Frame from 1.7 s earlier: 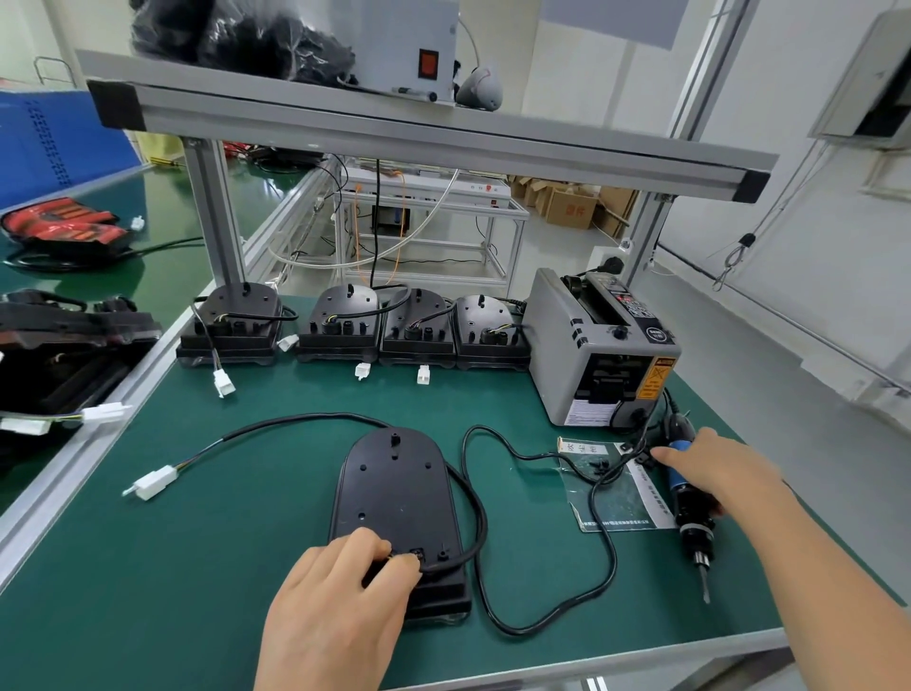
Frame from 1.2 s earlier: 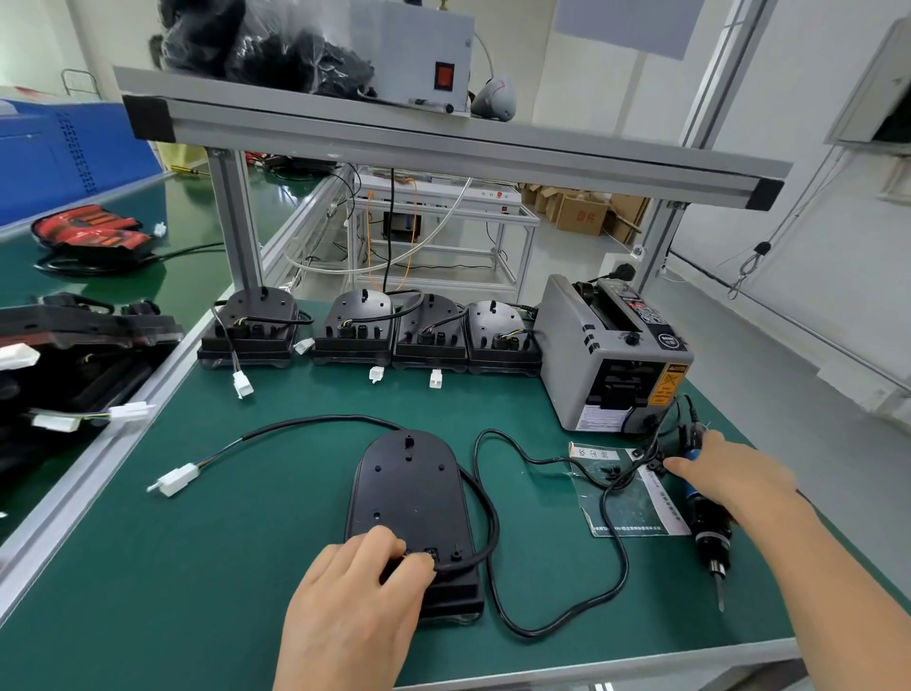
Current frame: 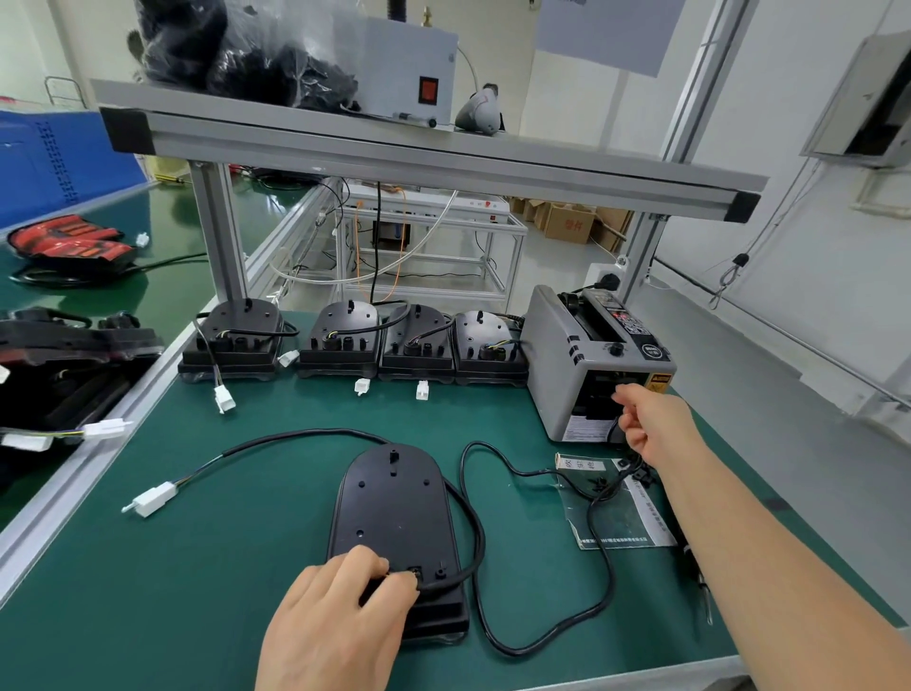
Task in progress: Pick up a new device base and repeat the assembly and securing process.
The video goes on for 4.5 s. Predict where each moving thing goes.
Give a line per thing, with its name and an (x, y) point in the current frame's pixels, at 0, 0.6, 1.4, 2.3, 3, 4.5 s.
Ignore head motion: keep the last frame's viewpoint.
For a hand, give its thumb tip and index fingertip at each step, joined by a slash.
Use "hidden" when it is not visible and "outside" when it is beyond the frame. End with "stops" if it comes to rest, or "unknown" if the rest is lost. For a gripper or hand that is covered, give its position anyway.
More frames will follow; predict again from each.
black device base with cable: (397, 537) (397, 537) (393, 548) (391, 555) (391, 557) (392, 547)
left hand: (395, 585)/(403, 591) (399, 590)/(405, 596) (326, 522)/(350, 515) (332, 529)/(347, 484) (349, 526)/(341, 497) (366, 508)/(340, 466)
right hand: (614, 391)/(609, 401) (610, 396)/(619, 402) (371, 519)/(377, 522) (360, 519)/(366, 527) (360, 520)/(368, 524) (409, 499)/(375, 499)

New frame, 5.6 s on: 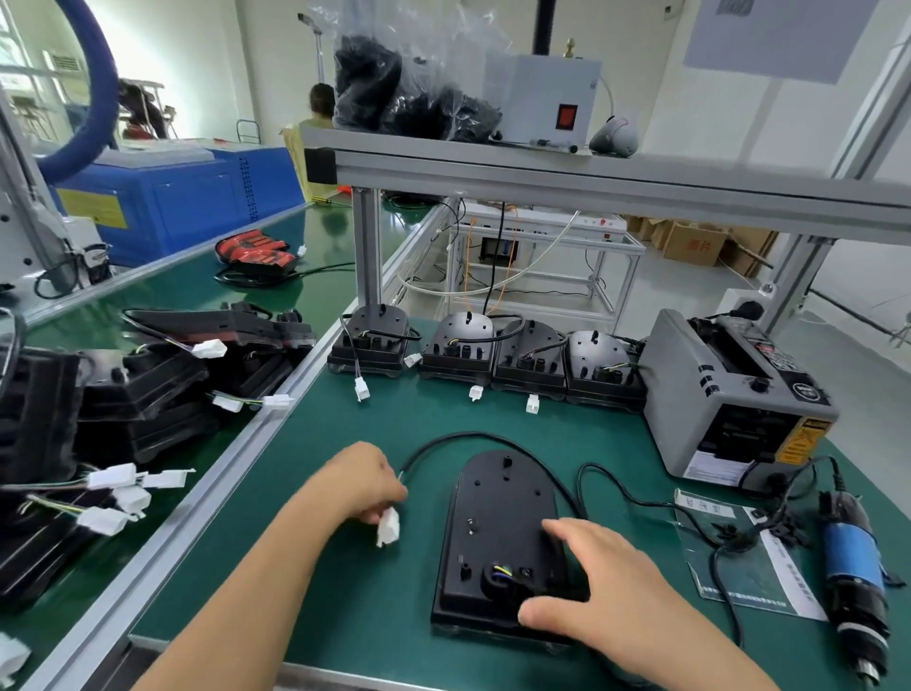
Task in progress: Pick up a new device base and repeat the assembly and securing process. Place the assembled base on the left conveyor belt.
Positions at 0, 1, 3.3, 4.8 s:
black device base with cable: (503, 544) (467, 505) (137, 337) (172, 335)
left hand: (391, 492)/(386, 498) (374, 529)/(359, 521) (73, 368)/(99, 369) (448, 384)/(451, 330)
right hand: (513, 603)/(530, 506) (487, 520)/(483, 458) (424, 489)/(456, 415) (522, 561)/(525, 510)

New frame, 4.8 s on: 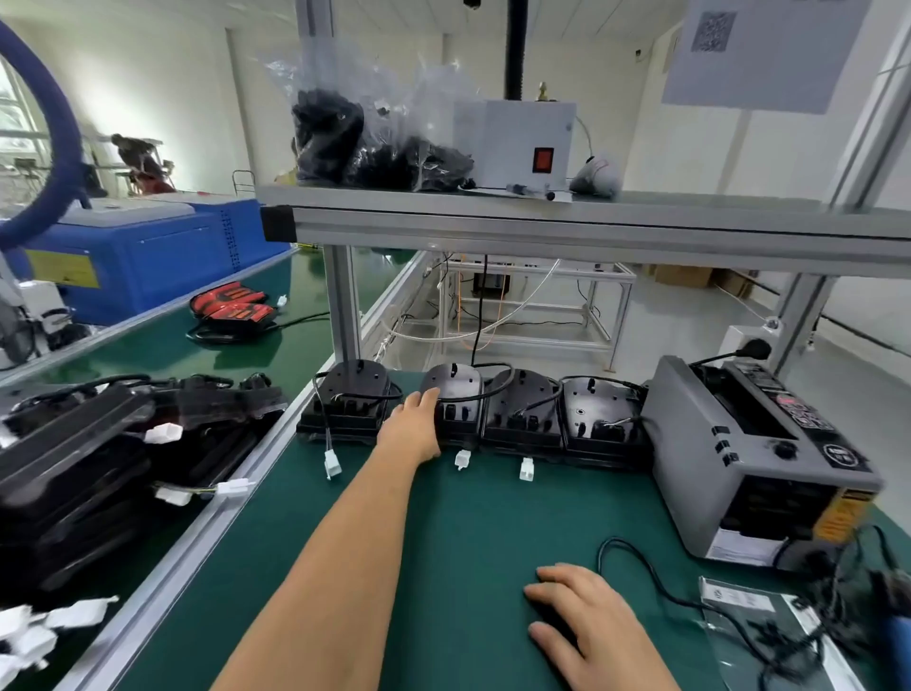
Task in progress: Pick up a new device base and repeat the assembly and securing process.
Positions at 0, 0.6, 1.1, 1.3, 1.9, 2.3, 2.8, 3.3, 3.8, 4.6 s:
black device base with cable: (453, 399) (451, 397) (450, 408) (464, 485) (489, 628) (490, 640) (486, 625) (490, 642) stops
left hand: (432, 452)/(434, 389) (445, 436)/(442, 393) (454, 441)/(434, 381) (468, 531)/(449, 453) outside/(485, 642) outside/(495, 668) outside/(512, 665) outside outside outside
right hand: outside/(522, 623) outside/(515, 628) (528, 610)/(518, 576) (554, 599)/(542, 576) (578, 635)/(567, 666) (562, 672)/outside outside/(513, 672) (595, 659)/(581, 648) (855, 569)/(824, 553) (818, 591)/(802, 579)

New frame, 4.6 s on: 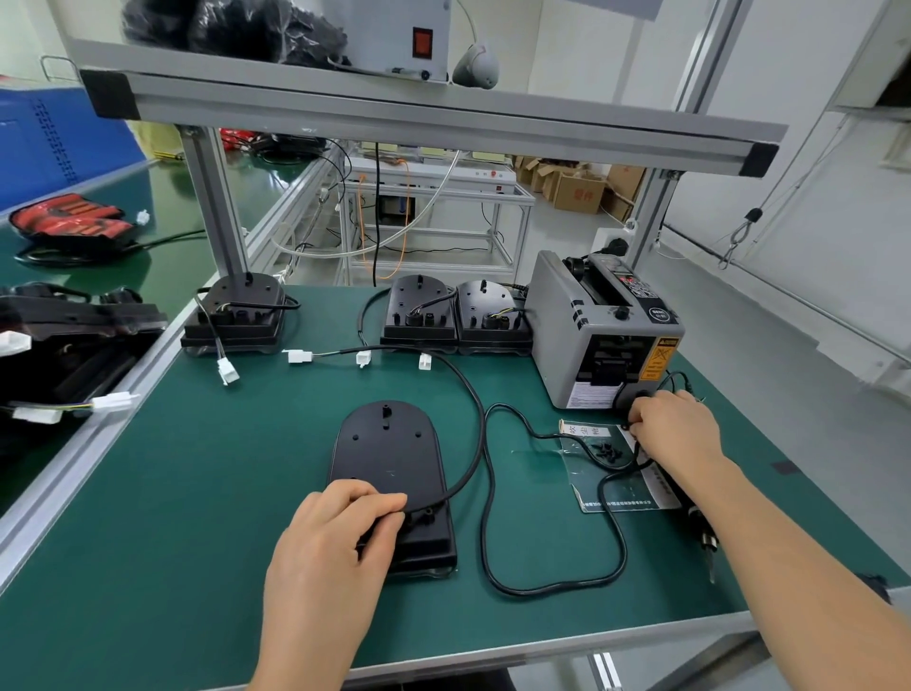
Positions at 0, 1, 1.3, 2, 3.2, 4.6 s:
right hand: (640, 417)/(632, 413) (647, 411)/(644, 408) (636, 410)/(635, 418) (401, 517)/(415, 530) (406, 511)/(419, 523) (404, 507)/(424, 515)

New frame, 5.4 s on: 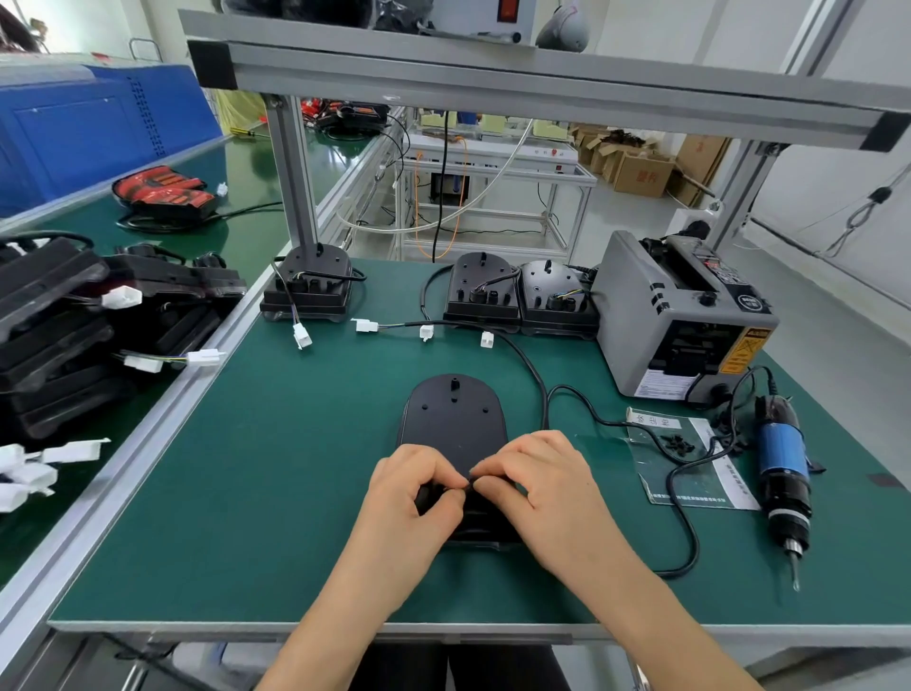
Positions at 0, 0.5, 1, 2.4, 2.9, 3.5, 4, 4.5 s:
left hand: (452, 496)/(469, 496) (483, 508)/(467, 497) (475, 497)/(463, 493) (475, 466)/(472, 472) (476, 465)/(470, 476) (476, 467)/(468, 482) (475, 470)/(478, 480) (464, 474)/(462, 494)
right hand: (473, 471)/(463, 470) (471, 470)/(469, 480) (480, 486)/(471, 472) (684, 408)/(664, 410) (675, 426)/(665, 425) (558, 437)/(566, 449) (480, 471)/(490, 487) (469, 465)/(482, 473)

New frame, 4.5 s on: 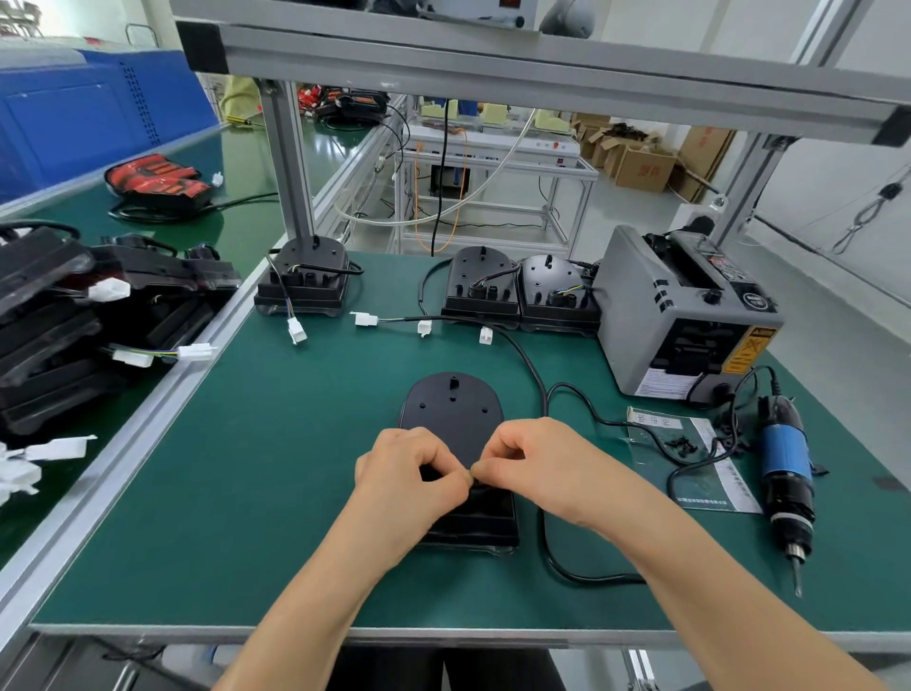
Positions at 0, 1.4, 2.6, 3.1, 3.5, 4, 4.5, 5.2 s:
blue electric screwdriver: (787, 469) (787, 469) (787, 469) (787, 469) (787, 469) (780, 478) (795, 450) (663, 386)
left hand: (461, 475)/(458, 497) (450, 496)/(461, 496) (427, 513)/(453, 502) (426, 518)/(451, 502) (439, 517)/(457, 510) (440, 517)/(457, 511) (446, 519)/(461, 512) (435, 521)/(460, 512)
right hand: (466, 466)/(479, 474) (460, 479)/(472, 486) (450, 474)/(468, 477) (457, 463)/(467, 470) (573, 399)/(587, 416) (762, 451)/(785, 431) (749, 430)/(769, 442) (689, 304)/(659, 329)

